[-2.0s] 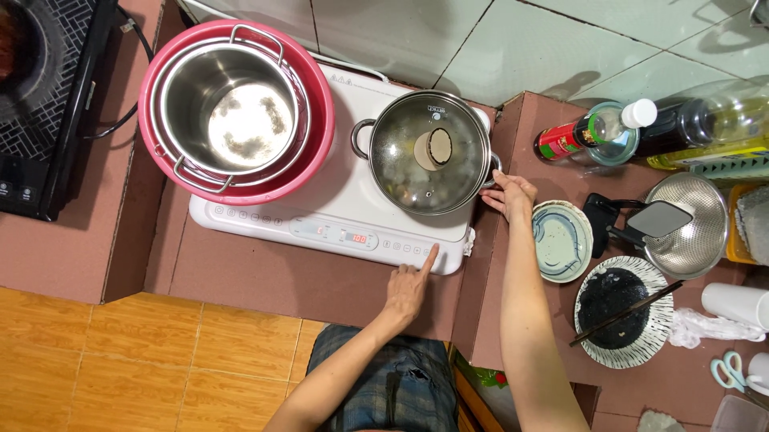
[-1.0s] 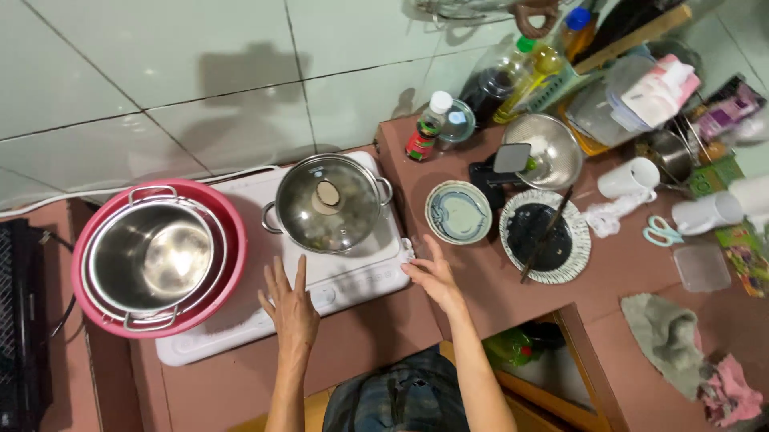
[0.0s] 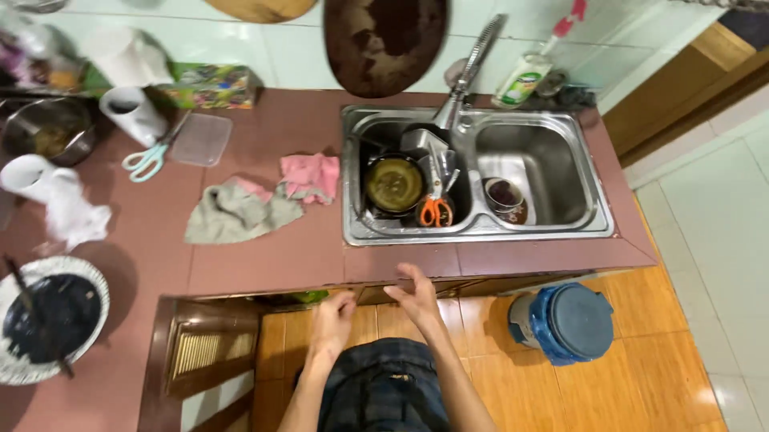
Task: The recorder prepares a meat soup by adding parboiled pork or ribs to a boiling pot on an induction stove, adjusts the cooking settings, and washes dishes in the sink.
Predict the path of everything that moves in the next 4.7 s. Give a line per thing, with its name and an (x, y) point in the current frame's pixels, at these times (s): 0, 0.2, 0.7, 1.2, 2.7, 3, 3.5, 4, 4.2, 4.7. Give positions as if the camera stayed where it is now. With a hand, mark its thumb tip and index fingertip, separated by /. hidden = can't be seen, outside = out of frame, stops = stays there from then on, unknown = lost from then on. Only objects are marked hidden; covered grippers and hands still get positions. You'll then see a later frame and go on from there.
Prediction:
orange-handled scissors: (435, 204) (435, 204) (435, 204) hidden (484, 270) (516, 266) (529, 272) (515, 283) (519, 286) (517, 275)
dark purple scrubber: (505, 192) (505, 192) (505, 192) (505, 192) (538, 271) (570, 260) (506, 249) (494, 254) (484, 218) (490, 253)
left hand: (347, 305)/(349, 295) (400, 275)/(399, 274) (435, 255)/(428, 262) (465, 262)/(469, 234) (476, 275)/(469, 271) (498, 264)/(483, 262) (512, 274)/(502, 275) (509, 281)/(496, 281) (517, 288)/(502, 279) (512, 285)/(503, 283)
right hand: (384, 287)/(392, 271) (422, 281)/(447, 256) (438, 254)/(468, 238) (464, 239)/(448, 231) (532, 289)/(529, 271) (548, 257)/(540, 260) (474, 247)/(469, 251) (476, 251)/(469, 255) (482, 226)/(482, 227) (469, 249)/(464, 255)

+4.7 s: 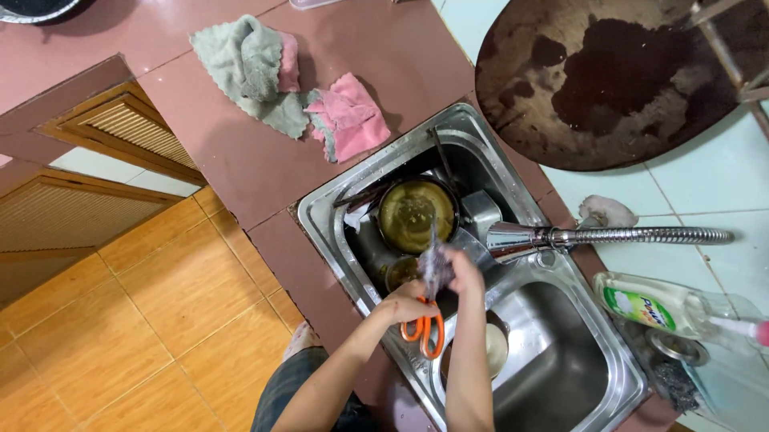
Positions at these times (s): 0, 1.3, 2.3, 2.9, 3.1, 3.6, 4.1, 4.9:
orange-handled scissors: (427, 314) (408, 271) (407, 234) (402, 270) (406, 310) (416, 278) (418, 280) (419, 285)
dark purple scrubber: (436, 266) (482, 291) (477, 306) (449, 286) (453, 276) (440, 290) (445, 279) (444, 303)
left hand: (433, 313)/(430, 303) (417, 269)/(418, 263) (410, 231)/(413, 225) (429, 266)/(420, 242) (433, 294)/(432, 265) (427, 246)/(420, 236) (427, 267)/(423, 246) (424, 267)/(427, 271)
right hand: (444, 245)/(435, 244) (464, 294)/(471, 271) (469, 302)/(466, 284) (448, 277)/(435, 269) (455, 256)/(449, 251) (437, 283)/(443, 267) (435, 275)/(432, 272) (446, 297)/(440, 285)

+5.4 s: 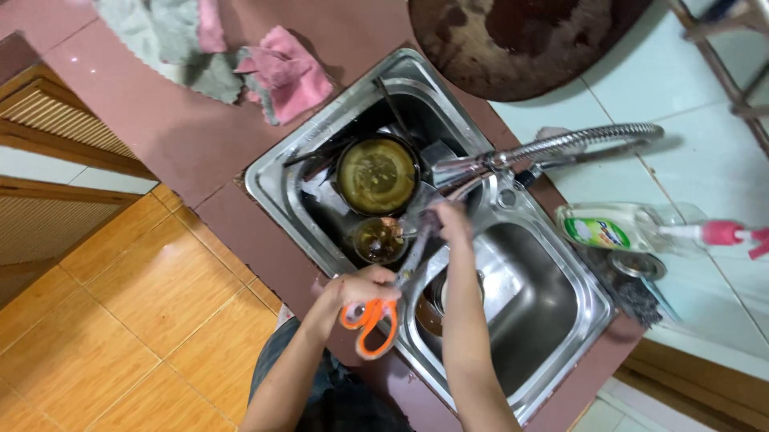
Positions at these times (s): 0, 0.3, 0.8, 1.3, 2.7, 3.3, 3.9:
orange-handled scissors: (383, 308) (469, 331) (484, 286) (474, 318) stops
dark purple scrubber: (430, 220) (530, 247) (522, 274) (518, 284) (493, 289) (474, 266) (432, 146)
clear round plastic container: (379, 240) (379, 240) (379, 240) (408, 226) (389, 214) (406, 183) (338, 174)
chrome flexible faucet: (526, 151) (526, 151) (526, 151) (526, 151) (526, 151) (526, 151) (492, 76)
metal spoon: (421, 225) (421, 225) (421, 225) (421, 225) (425, 212) (396, 212) hidden
left hand: (400, 295)/(394, 298) (475, 326)/(468, 320) (483, 318)/(480, 317) (391, 230)/(395, 231) (374, 222)/(390, 193) (367, 187)/(367, 141) (352, 195)/(347, 161)
right hand: (433, 205)/(432, 204) (530, 236)/(525, 230) (533, 266)/(526, 260) (525, 275)/(517, 271) (500, 284)/(504, 275) (470, 272)/(476, 246) (434, 156)/(439, 141)

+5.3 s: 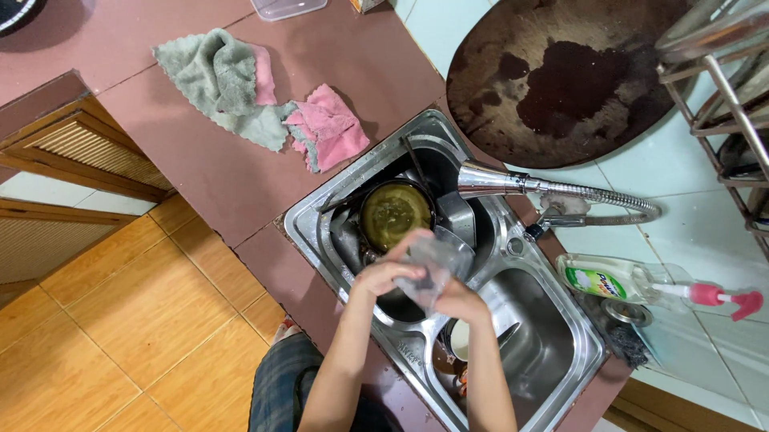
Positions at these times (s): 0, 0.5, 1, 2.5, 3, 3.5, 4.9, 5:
dark purple scrubber: (423, 277) (438, 271) (447, 252) (448, 253) (436, 265) (440, 248) (446, 257) (446, 257)
clear round plastic container: (429, 270) (437, 261) (441, 256) (443, 249) (436, 258) (449, 239) (443, 258) (449, 251)
left hand: (421, 275)/(429, 235) (436, 257)/(439, 227) (424, 235)/(439, 230) (424, 227)/(442, 224) (425, 236)/(450, 221) (429, 229)/(433, 213) (441, 234)/(428, 224) (448, 244)/(429, 227)
right hand: (424, 293)/(422, 260) (434, 272)/(434, 264) (428, 284)/(419, 249) (440, 272)/(440, 241) (432, 292)/(422, 257) (432, 273)/(434, 250) (412, 273)/(424, 248) (418, 270)/(426, 245)

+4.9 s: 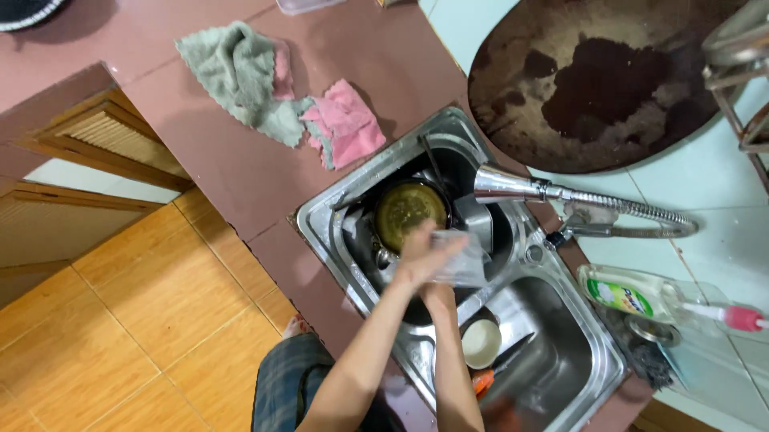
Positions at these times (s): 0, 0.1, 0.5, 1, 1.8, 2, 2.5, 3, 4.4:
dark purple scrubber: (459, 256) (459, 256) (461, 260) (458, 252) (434, 266) (446, 256) (452, 255) (454, 259) (450, 326)
clear round plastic container: (455, 258) (463, 251) (464, 252) (474, 260) (448, 250) (455, 249) (452, 250) (448, 261) (463, 319)
left hand: (455, 234)/(442, 222) (462, 244)/(442, 225) (450, 247)/(429, 228) (447, 259)/(459, 228) (430, 229)/(442, 225) (437, 233)/(431, 224) (443, 245)/(426, 224) (435, 258)/(425, 246) (412, 313)/(499, 309)
right hand: (423, 270)/(436, 246) (429, 268)/(439, 243) (432, 271)/(434, 252) (467, 281)/(464, 240) (441, 273)/(443, 237) (440, 258)/(442, 235) (432, 264)/(437, 240) (447, 272)/(448, 243) (479, 294)/(467, 274)

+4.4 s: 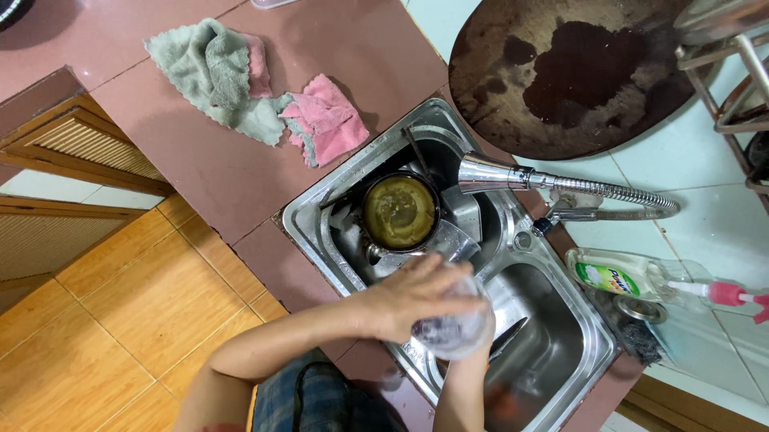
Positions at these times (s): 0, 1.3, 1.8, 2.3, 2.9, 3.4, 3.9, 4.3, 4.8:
dark purple scrubber: (442, 326) (439, 278) (449, 257) (449, 262) (458, 288) (448, 276) (454, 269) (459, 266) (490, 281)
clear round plastic container: (454, 318) (421, 273) (420, 275) (418, 282) (419, 259) (434, 283) (439, 269) (419, 248) (449, 307)
left hand: (402, 315)/(487, 307) (410, 264)/(412, 236) (403, 300)/(404, 233) (393, 312)/(419, 245) (395, 249)/(396, 219) (422, 286)/(428, 279) (419, 262)/(418, 251) (397, 252)/(389, 245) (425, 293)/(425, 285)
right hand: (470, 292)/(458, 273) (432, 286)/(448, 252) (449, 242)/(446, 232) (433, 268)/(436, 250) (448, 285)/(451, 274) (456, 259)/(440, 252) (472, 265)/(460, 256) (473, 250)/(461, 243) (493, 284)/(492, 276)

